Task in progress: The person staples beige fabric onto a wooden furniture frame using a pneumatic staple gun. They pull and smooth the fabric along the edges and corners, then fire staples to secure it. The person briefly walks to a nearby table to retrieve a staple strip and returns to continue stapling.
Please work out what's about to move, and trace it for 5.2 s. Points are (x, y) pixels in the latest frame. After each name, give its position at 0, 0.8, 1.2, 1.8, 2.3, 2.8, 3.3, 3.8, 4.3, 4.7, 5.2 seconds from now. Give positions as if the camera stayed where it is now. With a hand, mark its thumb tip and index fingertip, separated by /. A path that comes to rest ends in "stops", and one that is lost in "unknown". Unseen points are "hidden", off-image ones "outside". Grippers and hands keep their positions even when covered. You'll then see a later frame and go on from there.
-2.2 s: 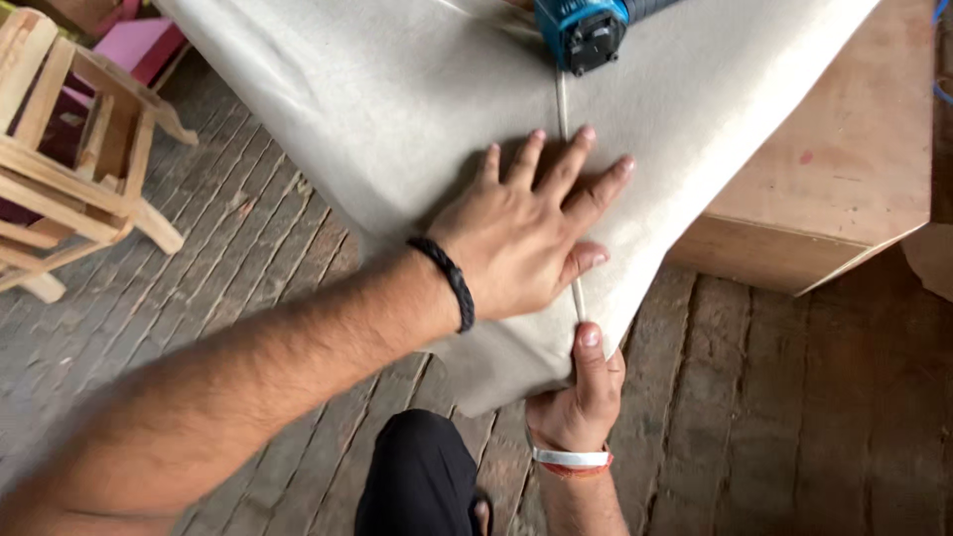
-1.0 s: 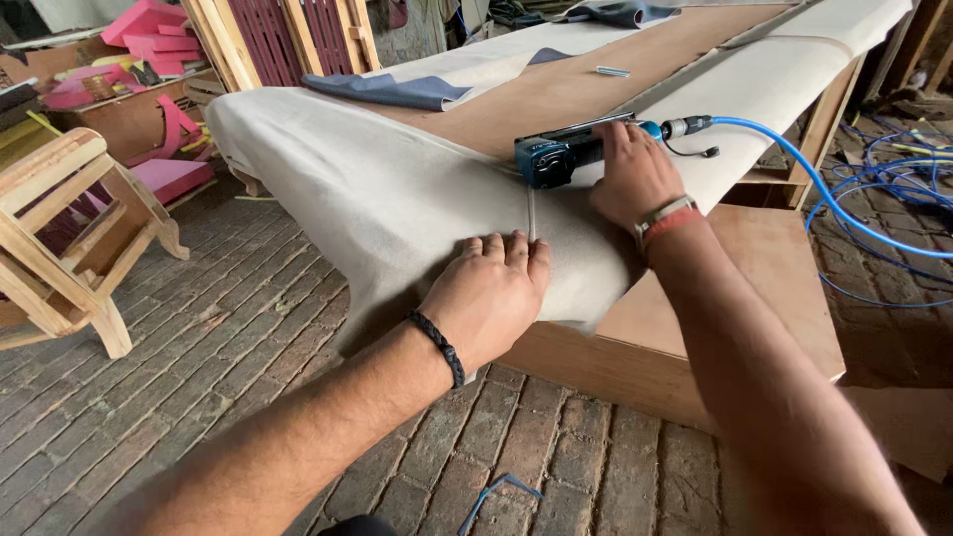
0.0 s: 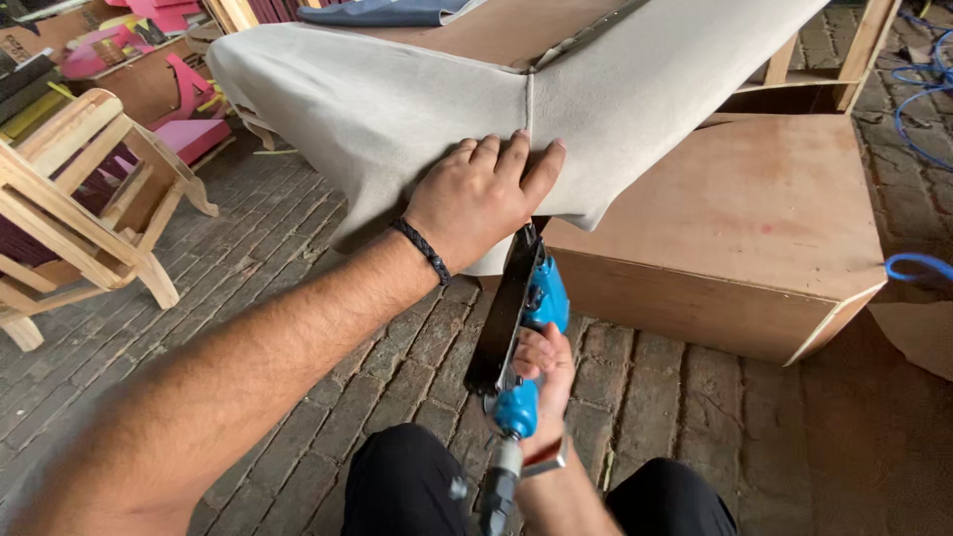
blue pneumatic staple gun: (529, 320) (570, 313) (622, 256) (583, 255) (560, 293) (544, 306) (511, 304) (583, 311) (616, 216) (598, 211) (569, 276)
left hand: (527, 183)/(552, 138) (553, 215)/(558, 125) (601, 189)/(616, 120) (535, 182)/(552, 131) (525, 173)/(542, 131) (513, 200)/(537, 134) (515, 173)/(541, 139) (582, 181)/(573, 105) (603, 201)/(597, 114) (558, 182)/(574, 117) (553, 174)/(575, 115)
right hand: (556, 319)/(550, 336) (582, 295)/(563, 309) (591, 235)/(584, 243) (550, 245)/(559, 237) (573, 287)/(548, 274) (565, 309)/(541, 289) (531, 300)/(531, 331) (601, 306)/(570, 291) (577, 208)/(563, 192) (555, 209)/(536, 196) (588, 270)/(569, 264)

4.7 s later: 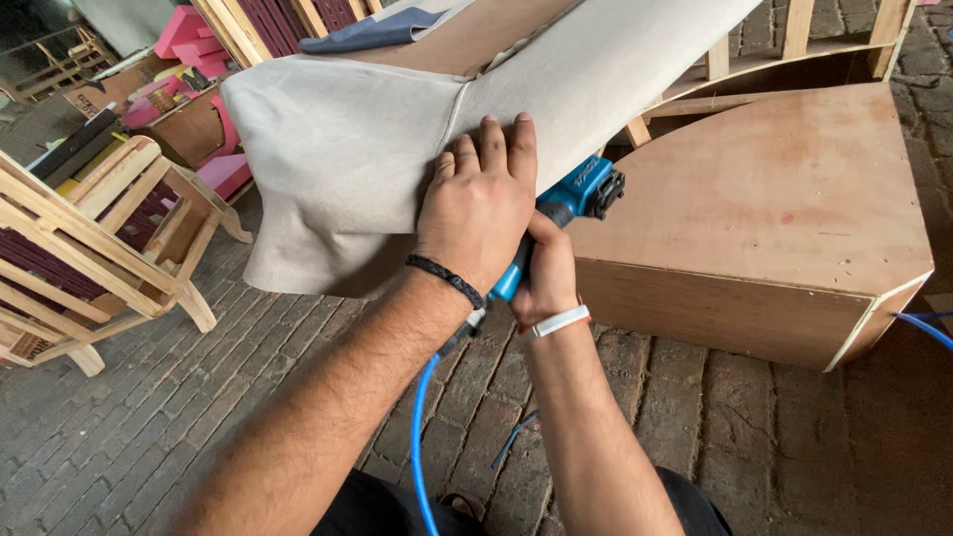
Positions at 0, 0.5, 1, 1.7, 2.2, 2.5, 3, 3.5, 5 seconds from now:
blue pneumatic staple gun: (558, 211) (534, 281) (523, 294) (583, 266) outside (422, 75) (536, 71) (585, 78) (585, 78)
beige upholstery fabric: (447, 112) (443, 112) (438, 107) (451, 103) (410, 105) (384, 114) (470, 171) (461, 201) (430, 129)
left hand: (509, 184)/(514, 114) (499, 177)/(510, 112) (479, 179)/(515, 109) (487, 218)/(505, 115) (526, 209)/(509, 115) (415, 177)/(402, 122) (413, 116)/(441, 98) (437, 151)/(497, 136) (398, 166)/(411, 136)
right hand: (519, 213)/(501, 201) (563, 274)/(541, 270) (552, 284)/(519, 268) (610, 269)/(575, 252) (410, 70)/outside (422, 132)/(435, 61) (505, 118)/(518, 40) (303, 325)/(367, 294) (512, 211)/(515, 216)

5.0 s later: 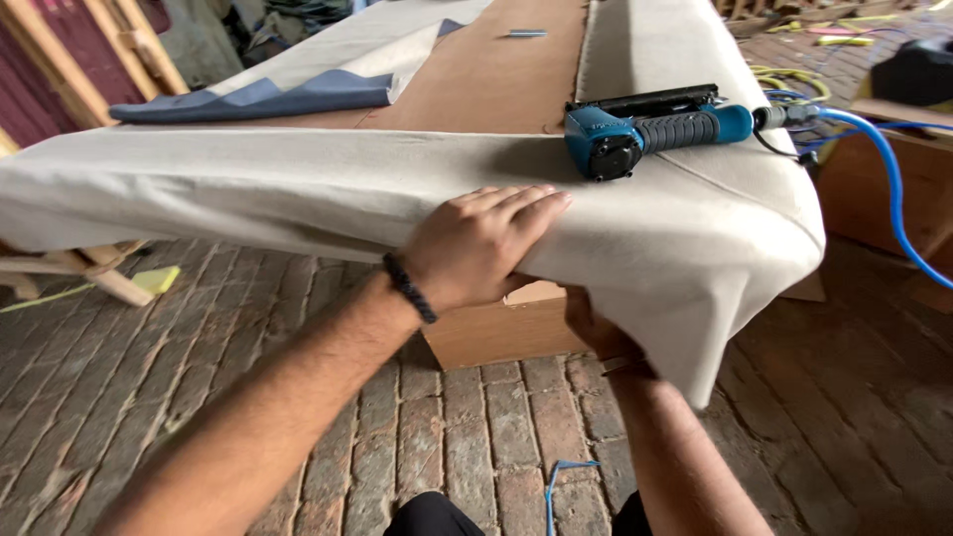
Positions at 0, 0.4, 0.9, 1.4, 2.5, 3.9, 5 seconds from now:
blue pneumatic staple gun: (643, 131) (643, 131) (712, 143) (662, 453) (790, 421) (678, 445) (835, 376)
beige upholstery fabric: (491, 186) (566, 176) (551, 167) (560, 175) (587, 195) (618, 195) (608, 191)
left hand: (531, 222)/(562, 189) (594, 217)/(626, 180) (598, 233)/(622, 179) (609, 208)/(625, 176) (738, 176)/(717, 178) (674, 239)/(743, 188) (763, 199)/(762, 172)
right hand: (588, 251)/(582, 255) (781, 411)/(751, 407) (725, 183)/(710, 109) (690, 471)/(634, 427) (843, 410)/(767, 385) (686, 476)/(660, 420) (749, 333)/(808, 314)

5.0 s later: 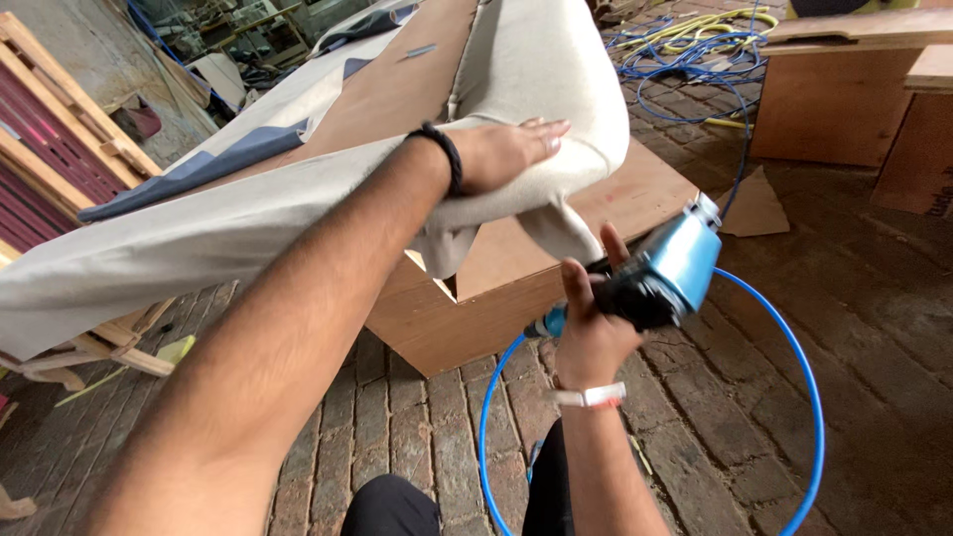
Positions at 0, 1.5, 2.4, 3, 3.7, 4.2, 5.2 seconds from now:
blue pneumatic staple gun: (640, 283) (557, 308) (573, 293) (554, 264) (594, 284) (585, 273) (558, 274)
beige upholstery fabric: (447, 171) (436, 153) stops
left hand: (558, 144)/(572, 120) (507, 167)/(510, 143) (516, 205)/(513, 140) (501, 175)/(517, 127) (516, 165)/(525, 132) (515, 168)/(523, 131) (511, 171)/(521, 134)
right hand: (564, 263)/(618, 234) (513, 312)/(528, 297) (532, 300)/(542, 294) (520, 272)/(528, 265) (549, 297)/(550, 298) (535, 287)/(536, 288) (514, 288)/(518, 267)

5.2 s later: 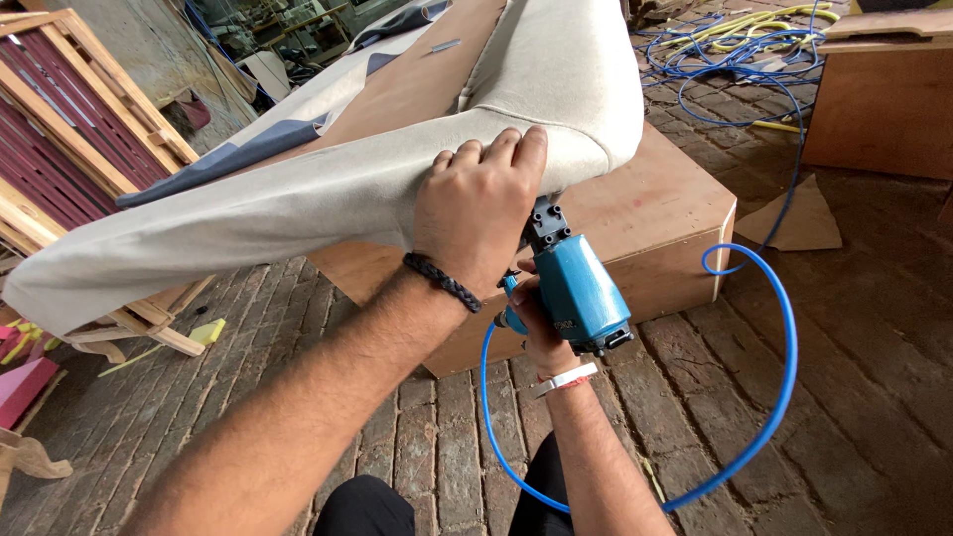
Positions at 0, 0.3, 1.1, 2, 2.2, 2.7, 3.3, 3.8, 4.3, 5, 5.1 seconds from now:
blue pneumatic staple gun: (569, 286) (603, 308) (590, 315) (563, 272) (589, 307) (581, 242) (552, 340) (538, 316) (539, 297) (520, 265) (522, 267)
beige upholstery fabric: (439, 149) (437, 147) (400, 154) (411, 164) (415, 154) (420, 148) (420, 156) stops
left hand: (515, 172)/(526, 132) (541, 190)/(542, 123) (465, 173)/(493, 147) (510, 245)/(524, 148) (510, 243)/(519, 152) (517, 232)/(511, 142) (508, 202)/(465, 158) (466, 167)/(462, 164) (430, 169)/(470, 146) (462, 232)/(460, 150) (464, 229)/(464, 151)
right hand: (520, 297)/(526, 275) (552, 322)/(558, 293) (537, 309)/(571, 269) (523, 248)/(573, 226) (535, 275)/(621, 261) (529, 223)/(561, 204) (513, 338)/(527, 339) (496, 296)/(520, 294) (492, 299)/(516, 268) (461, 242)/(519, 210) (467, 240)/(527, 206)

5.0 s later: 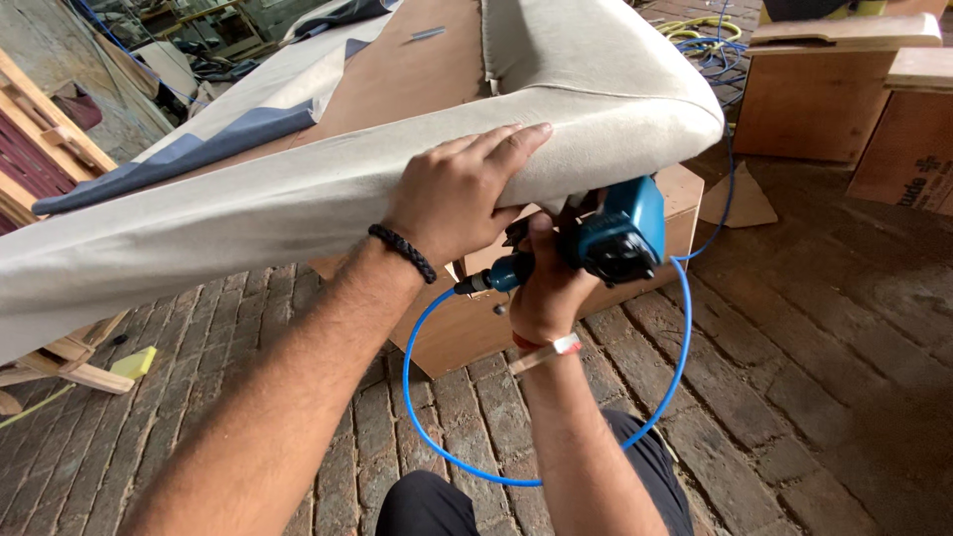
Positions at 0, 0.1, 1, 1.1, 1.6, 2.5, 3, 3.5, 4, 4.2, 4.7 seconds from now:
blue pneumatic staple gun: (596, 238) (603, 239) (604, 221) (607, 269) (553, 288) (541, 295) (543, 288) (676, 336) (804, 366) (883, 364) (872, 237)
beige upholstery fabric: (476, 137) (476, 137) (475, 136) (478, 134) (476, 134) (469, 131) (464, 133) (481, 136) (457, 195) stops
left hand: (530, 211)/(548, 125) (529, 208)/(549, 126) (546, 196)/(539, 120) (539, 194)/(533, 121) (518, 175)/(525, 126) (505, 196)/(504, 130) (500, 177)/(505, 125) (508, 184)/(515, 130) (568, 286)/(552, 171) (682, 265)/(700, 184) (717, 198)/(694, 172)
right hand: (536, 220)/(587, 186) (551, 216)/(599, 182) (552, 220)/(561, 209) (556, 279)/(561, 278) (556, 266)/(543, 265) (517, 296)/(535, 263) (522, 285)/(537, 262) (618, 314)/(639, 318) (712, 369)/(731, 363) (761, 377)/(808, 328) (773, 286)/(789, 293)

